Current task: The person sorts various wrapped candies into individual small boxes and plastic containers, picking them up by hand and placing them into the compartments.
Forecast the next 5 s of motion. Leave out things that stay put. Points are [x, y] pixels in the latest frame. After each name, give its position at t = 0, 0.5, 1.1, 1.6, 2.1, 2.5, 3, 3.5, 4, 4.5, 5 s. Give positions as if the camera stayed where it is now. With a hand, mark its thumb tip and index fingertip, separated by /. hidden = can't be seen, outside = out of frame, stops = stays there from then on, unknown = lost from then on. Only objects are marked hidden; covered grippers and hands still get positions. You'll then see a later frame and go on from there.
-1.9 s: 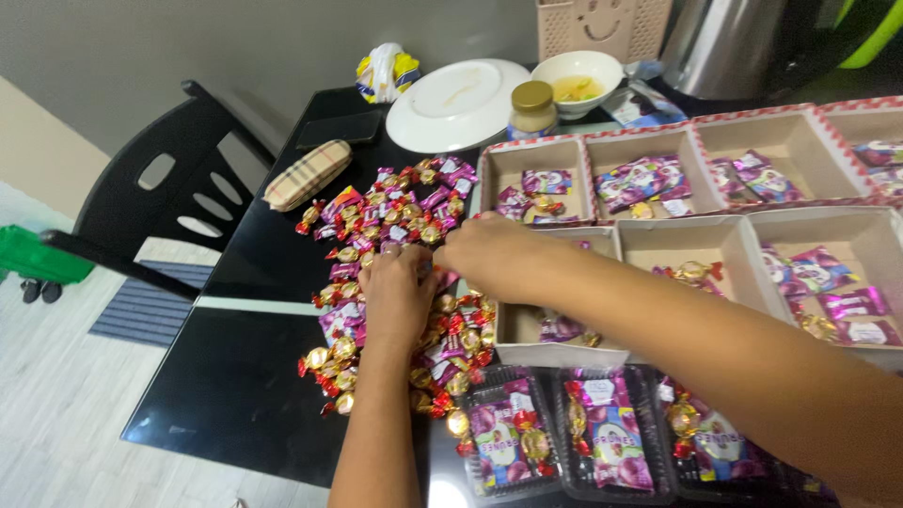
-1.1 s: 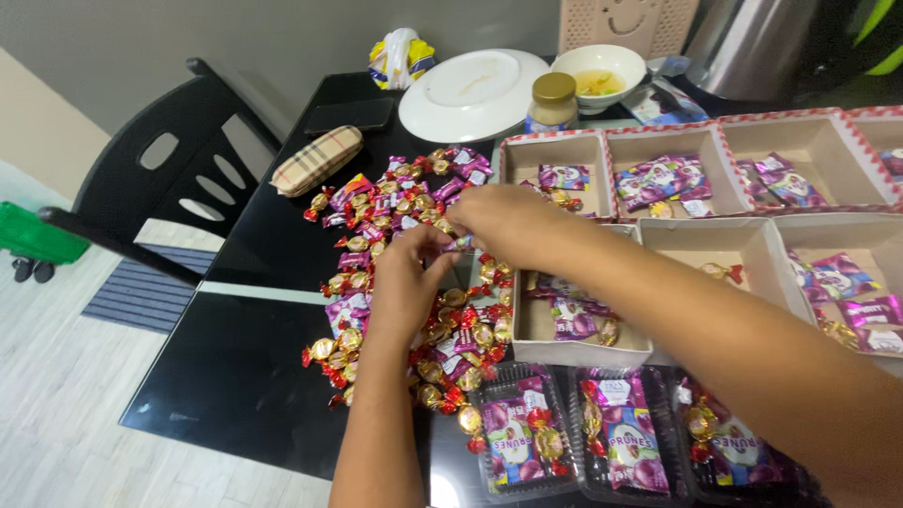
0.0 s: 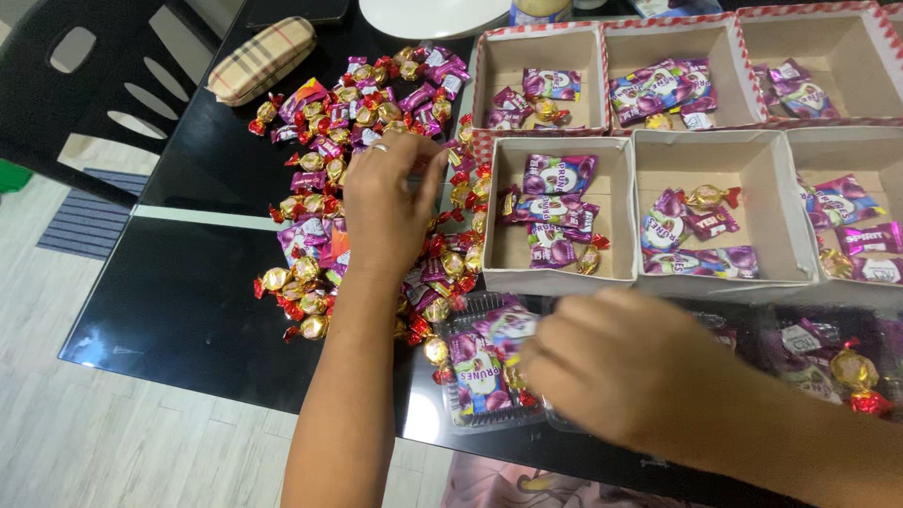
small magenta wrapped candy: hidden hidden hidden hidden hidden hidden hidden hidden hidden [348, 237] [623, 166]
left hand: [444, 155]/[431, 156] [417, 183]/[411, 179] [477, 387]/[477, 329] [436, 306]/[457, 292] [808, 131]/[820, 100] [736, 137]/outside [434, 329]/[388, 259] [422, 280]/[390, 227] [388, 334]/[366, 303] [389, 310]/[377, 291] [399, 302]/[399, 285]
right hand: [551, 390]/[539, 364] [621, 344]/[610, 287] [776, 335]/[758, 237] outside outside outside [838, 243]/[867, 150] [624, 284]/[587, 224] [420, 253]/[400, 250] [385, 253]/[368, 246] [628, 196]/[592, 160]

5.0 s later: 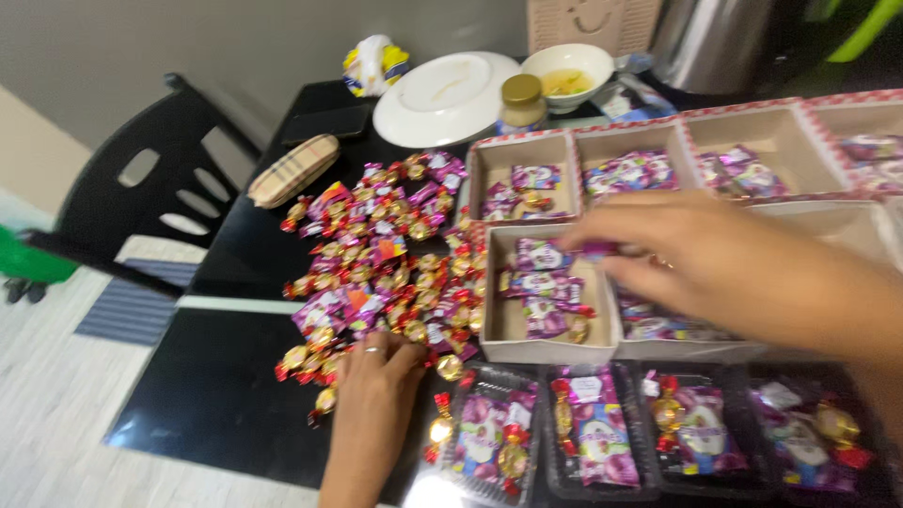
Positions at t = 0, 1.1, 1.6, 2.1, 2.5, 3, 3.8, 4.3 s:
small magenta wrapped candy: [595, 248] [809, 245] [710, 227] hidden hidden hidden hidden hidden
gold candy with red ends: [409, 339] [541, 245] [580, 278] stops
gold candy with red ends: hidden hidden hidden hidden [407, 281] [568, 239] [805, 258] [805, 258]
left hand: [418, 367]/[419, 352] [597, 259]/[578, 238] [425, 162]/[383, 77] [323, 160]/[271, 123] [349, 183]/[309, 156] [448, 255]/[439, 233] [480, 291]/[473, 270] [443, 276]/[427, 258]
right hand: [601, 272]/[571, 244] [799, 267]/[764, 218] [719, 248]/[710, 216] [505, 284]/[465, 265] [435, 299]/[424, 295] [579, 259]/[582, 227] [762, 278]/[756, 197] [508, 271]/[474, 235]

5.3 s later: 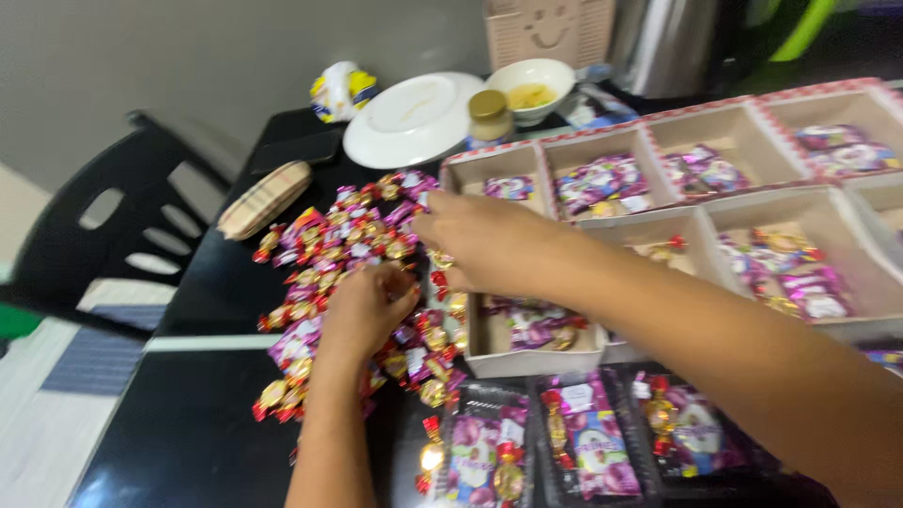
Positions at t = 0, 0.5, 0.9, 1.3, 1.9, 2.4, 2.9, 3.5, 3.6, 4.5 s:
gold candy with red ends: [427, 226] outside outside hidden hidden hidden hidden hidden hidden hidden
purple and orange candy packet: [302, 226] [302, 226] [302, 226] [302, 226] [302, 226] [302, 226] [302, 226] [297, 242] [299, 242] [562, 198]
pile of wrapped candies: [353, 282] [353, 282] [353, 282] [353, 282] [372, 294] [365, 296] [389, 323] [367, 325] [372, 328] [386, 319]
left hand: [416, 299]/[407, 287] [426, 298]/[416, 284] [411, 270]/[395, 263] [390, 278]/[376, 267] [330, 284]/[316, 282] [330, 287]/[314, 270] [353, 295]/[336, 276] [336, 288]/[330, 281] [333, 289]/[326, 284] [368, 266]/[372, 251]
right hand: [455, 276]/[436, 243] outside outside [700, 317]/[666, 251] [399, 224]/[371, 213] [354, 222]/[334, 207] [403, 267]/[371, 256] [302, 256]/[278, 238] [308, 253]/[284, 239] [550, 217]/[552, 195]

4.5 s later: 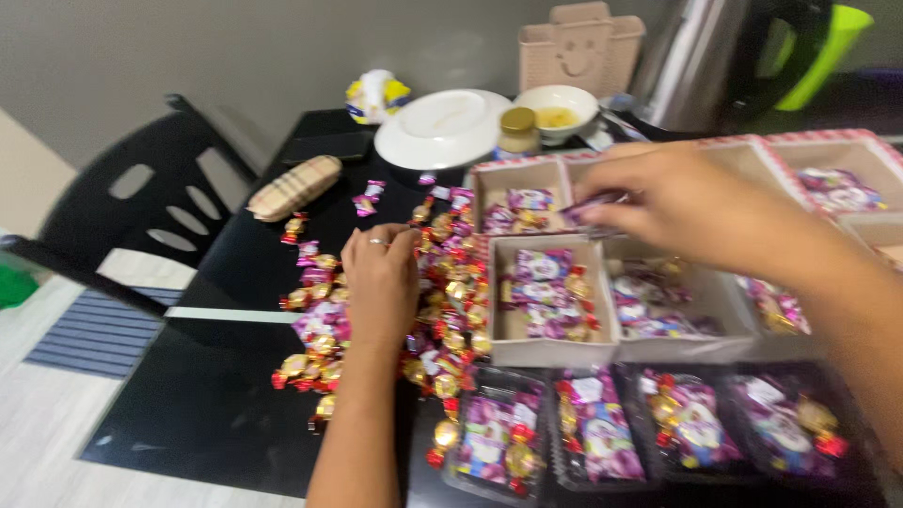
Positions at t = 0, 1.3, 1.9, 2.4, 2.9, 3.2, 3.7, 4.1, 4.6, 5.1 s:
purple and orange candy packet: hidden hidden hidden hidden hidden hidden hidden [402, 298] [383, 299] [511, 172]
left hand: [404, 252]/[411, 239] [350, 247]/[337, 234] [331, 242]/[311, 229] [353, 215]/[348, 213] [420, 213]/[412, 203] [457, 195]/[447, 178] [451, 221]/[446, 207] [400, 254]/[403, 229] [330, 217]/[329, 211] [382, 230]/[381, 226]
right hand: [586, 220]/[588, 202] [796, 218]/[797, 163] [461, 262]/[438, 240] [658, 395]/[609, 336] [712, 413]/[687, 366] [694, 415]/[664, 371] [714, 419]/[676, 372] [654, 414]/[612, 354] [403, 312]/[389, 301] [512, 183]/[509, 168]

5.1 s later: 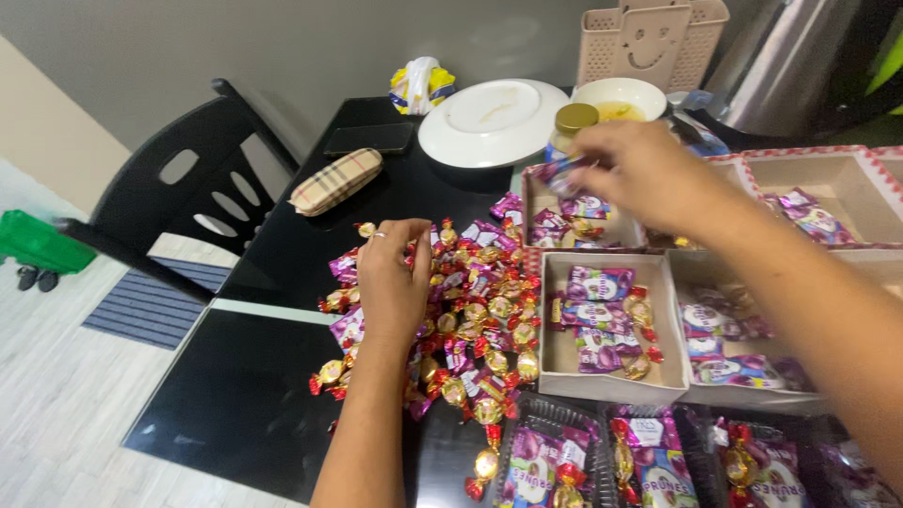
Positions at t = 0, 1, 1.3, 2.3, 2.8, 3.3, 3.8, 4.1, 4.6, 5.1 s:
purple and orange candy packet: [564, 172] [599, 233] stops
small purple wrapped candy: hidden hidden [411, 278] [707, 168] hidden hidden hidden hidden hidden hidden
purple and orange candy packet: hidden hidden hidden hidden hidden [390, 331] [390, 331] [387, 328] [475, 237] hidden
left hand: [421, 232]/[420, 228] [376, 243]/[370, 245] [348, 246]/[342, 245] [449, 279]/[434, 266] [457, 290]/[442, 275] [337, 250]/[325, 241] [310, 252]/[293, 246] [324, 251]/[310, 246] [370, 237]/[361, 234] [396, 237]/[387, 233]
right hand: [568, 186]/[565, 168] [470, 278]/[454, 262] [442, 308]/[413, 283] [681, 186]/[671, 165] [604, 223]/[592, 183] [444, 290]/[428, 272] [404, 326]/[368, 309] [401, 320]/[379, 318] [484, 258]/[479, 217] [845, 148]/[862, 110]

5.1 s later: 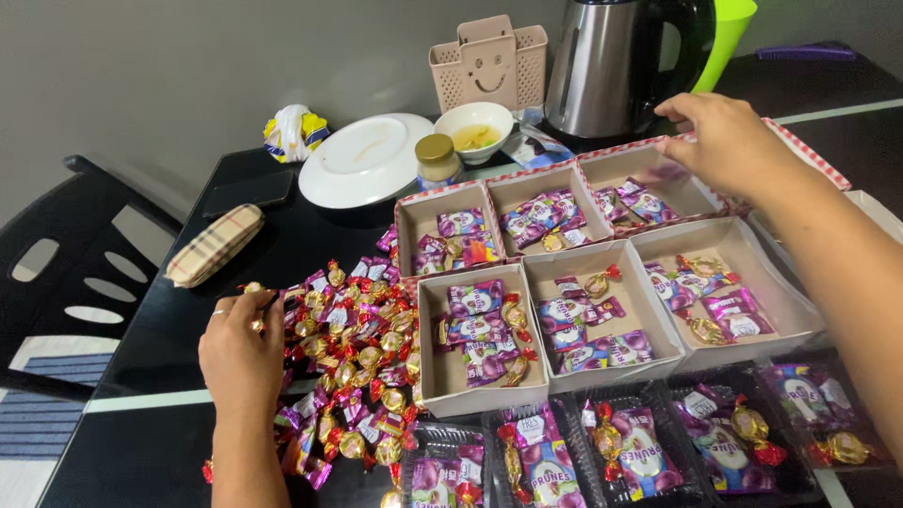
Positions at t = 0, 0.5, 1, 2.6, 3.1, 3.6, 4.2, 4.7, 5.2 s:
purple prune packet: hidden [258, 398] [235, 433] [658, 213] [658, 213] [658, 213] [658, 213] hidden hidden
gold candy with red ends: hidden hidden hidden hidden hidden [230, 372] [243, 374] [534, 244] [873, 126]
left hand: [278, 300]/[268, 298] [204, 318]/[194, 322] [79, 389]/[86, 390] [318, 293]/[306, 287] [282, 332]/[266, 318] [277, 432]/[250, 412] [281, 379]/[261, 369] [545, 266]/[534, 239] [859, 176]/[866, 159]
right hand: [652, 145]/[656, 112] [432, 273]/[420, 243] [241, 430]/[217, 437] unknown

